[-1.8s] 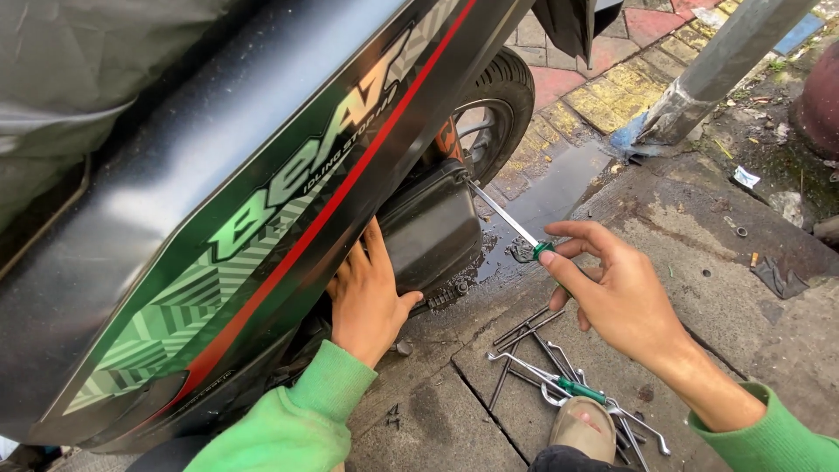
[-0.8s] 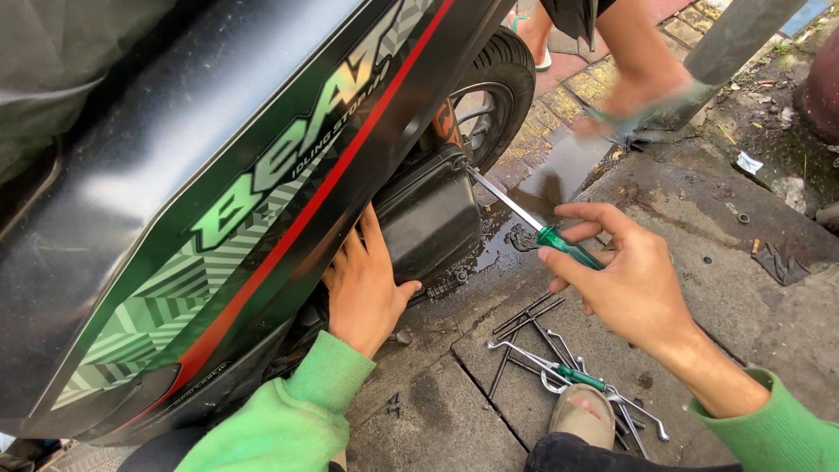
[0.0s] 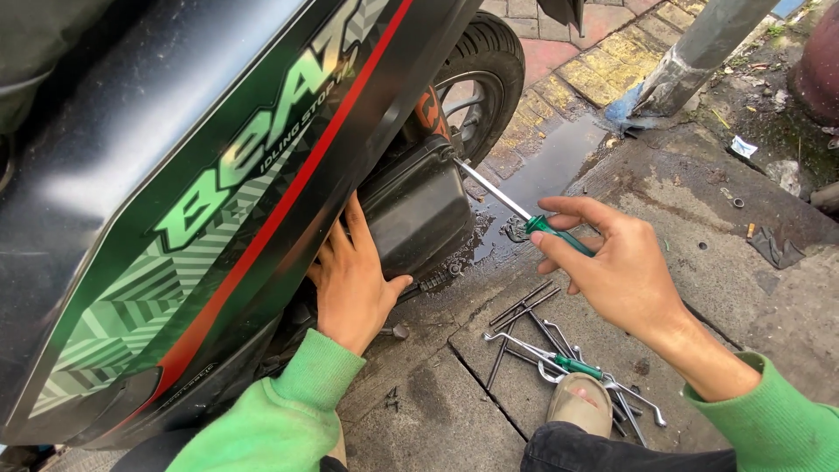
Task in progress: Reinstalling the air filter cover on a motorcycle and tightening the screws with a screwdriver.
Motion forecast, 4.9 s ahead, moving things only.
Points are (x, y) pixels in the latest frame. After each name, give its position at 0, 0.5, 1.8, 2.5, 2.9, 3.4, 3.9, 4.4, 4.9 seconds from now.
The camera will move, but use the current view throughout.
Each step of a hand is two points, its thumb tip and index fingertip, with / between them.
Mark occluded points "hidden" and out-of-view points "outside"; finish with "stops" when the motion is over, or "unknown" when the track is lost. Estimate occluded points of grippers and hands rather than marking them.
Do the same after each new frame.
right hand: (537, 238)/(535, 212) (532, 252)/(554, 200) (544, 243)/(556, 205) (523, 261)/(539, 221) (535, 245)/(536, 217) (532, 249)/(541, 213) (524, 264)/(544, 214) (539, 234)/(548, 203) (521, 252)/(526, 223)

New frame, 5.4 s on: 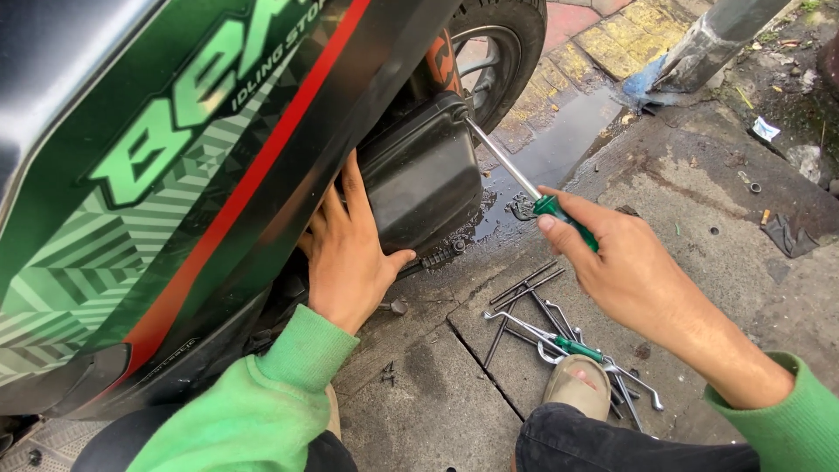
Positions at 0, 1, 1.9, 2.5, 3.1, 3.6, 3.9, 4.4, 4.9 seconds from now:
right hand: (545, 222)/(537, 193) (544, 235)/(572, 211) (535, 230)/(556, 220) (525, 243)/(541, 227) (532, 228)/(537, 254) (538, 228)/(558, 245) (526, 230)/(563, 243) (524, 207)/(573, 252) (524, 201)/(537, 247)

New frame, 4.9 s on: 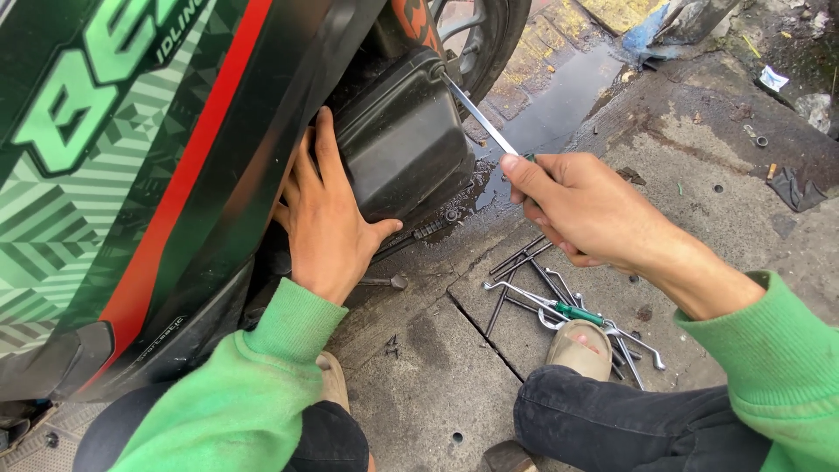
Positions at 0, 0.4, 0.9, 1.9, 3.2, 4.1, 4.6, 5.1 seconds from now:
green-handled screwdriver: (514, 155) (508, 160) (516, 158) (508, 152) (516, 152) (510, 148) (511, 164) (527, 170)
right hand: (506, 159)/(521, 206) (508, 219)/(498, 212) (510, 184)/(548, 194) (507, 153)/(530, 207) (505, 160)/(552, 211) (506, 152)/(547, 215) (495, 182)/(525, 218) (517, 199)/(538, 220)

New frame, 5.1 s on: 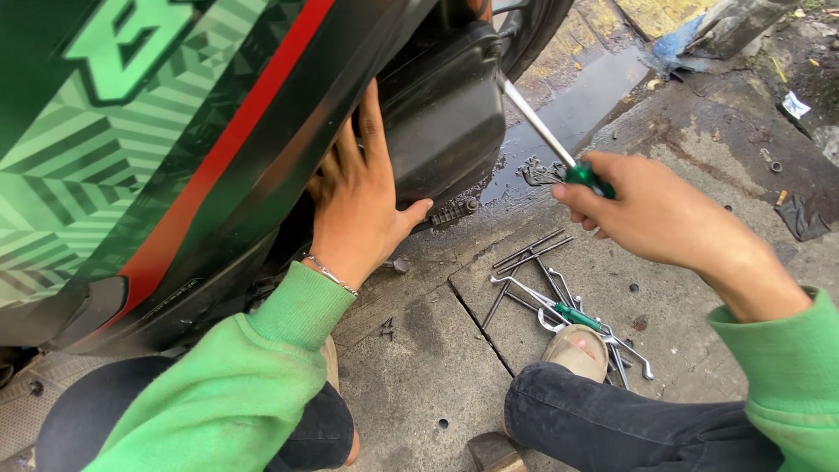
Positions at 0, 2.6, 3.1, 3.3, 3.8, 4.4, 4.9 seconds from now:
small metal screw: hidden hidden hidden hidden hidden (440, 316) (458, 305)
right hand: (557, 193)/(575, 217) (397, 331)/(394, 322) (424, 381)/(409, 394) (386, 362)/(373, 374) (338, 355)/(321, 350) (441, 328)/(433, 307) (463, 322)/(459, 288)

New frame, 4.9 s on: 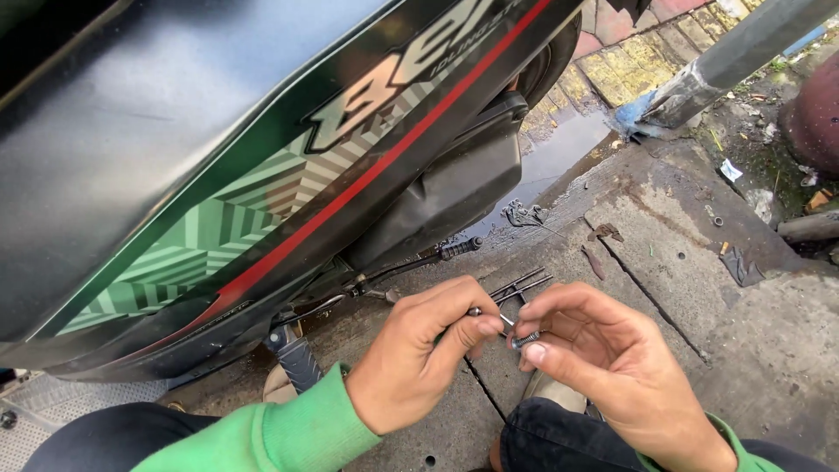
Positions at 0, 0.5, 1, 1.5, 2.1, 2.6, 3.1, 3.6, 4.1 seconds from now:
green-handled screwdriver: hidden hidden hidden hidden hidden (371, 398) (385, 384) (411, 406) (402, 390)
small metal screw: (526, 340) (516, 355) (521, 371) (497, 340) (494, 371) (469, 308) (445, 250) (424, 197) (415, 198)
left hand: (494, 314)/(492, 335) (503, 347)/(496, 357) (509, 375)/(505, 365) (491, 347)/(477, 353) (499, 348)/(478, 371) (493, 386)/(480, 395) (488, 401)/(471, 392) (500, 441)/(499, 428) (484, 419)/(486, 412)
right hand: (532, 356)/(526, 324) (517, 374)/(510, 318) (523, 384)/(533, 363) (501, 358)/(516, 364) (486, 379)/(514, 377) (510, 433)/(517, 408) (498, 359)/(506, 344) (426, 215)/(428, 200) (419, 190)/(419, 189)

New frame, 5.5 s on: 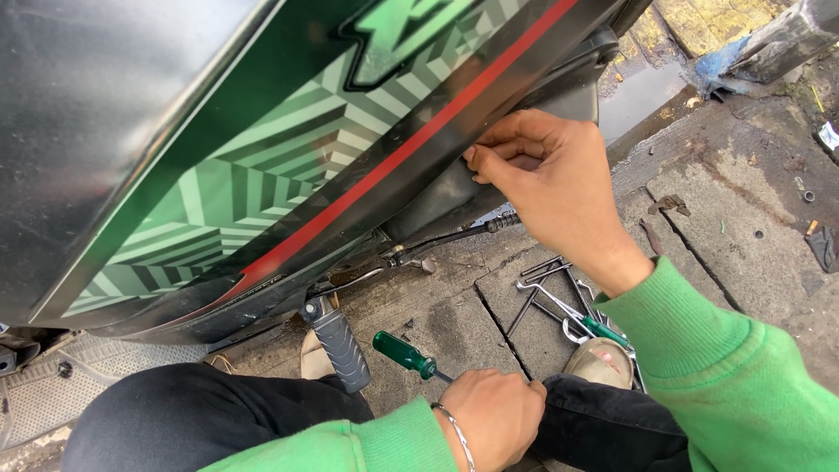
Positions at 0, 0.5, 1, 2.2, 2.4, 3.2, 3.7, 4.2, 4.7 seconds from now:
green-handled screwdriver: (435, 372) (435, 372) (435, 371) (433, 371) (432, 371) (412, 345) (444, 332) (509, 337) (513, 266)
left hand: (516, 409)/(523, 403) (517, 410)/(523, 403) (520, 405)/(519, 404) (525, 416)/(519, 405) (525, 413)/(518, 405) (489, 249)/(488, 256) (494, 238)/(501, 251) (537, 255)/(512, 243) (465, 218)/(440, 179)
right hand: (471, 155)/(469, 152) (470, 154)/(473, 156) (479, 146)/(474, 151) (471, 161)/(485, 154) (469, 154)/(479, 148) (466, 154)/(484, 141) (482, 294)/(494, 268) (490, 352)/(477, 339) (511, 293)/(502, 263)

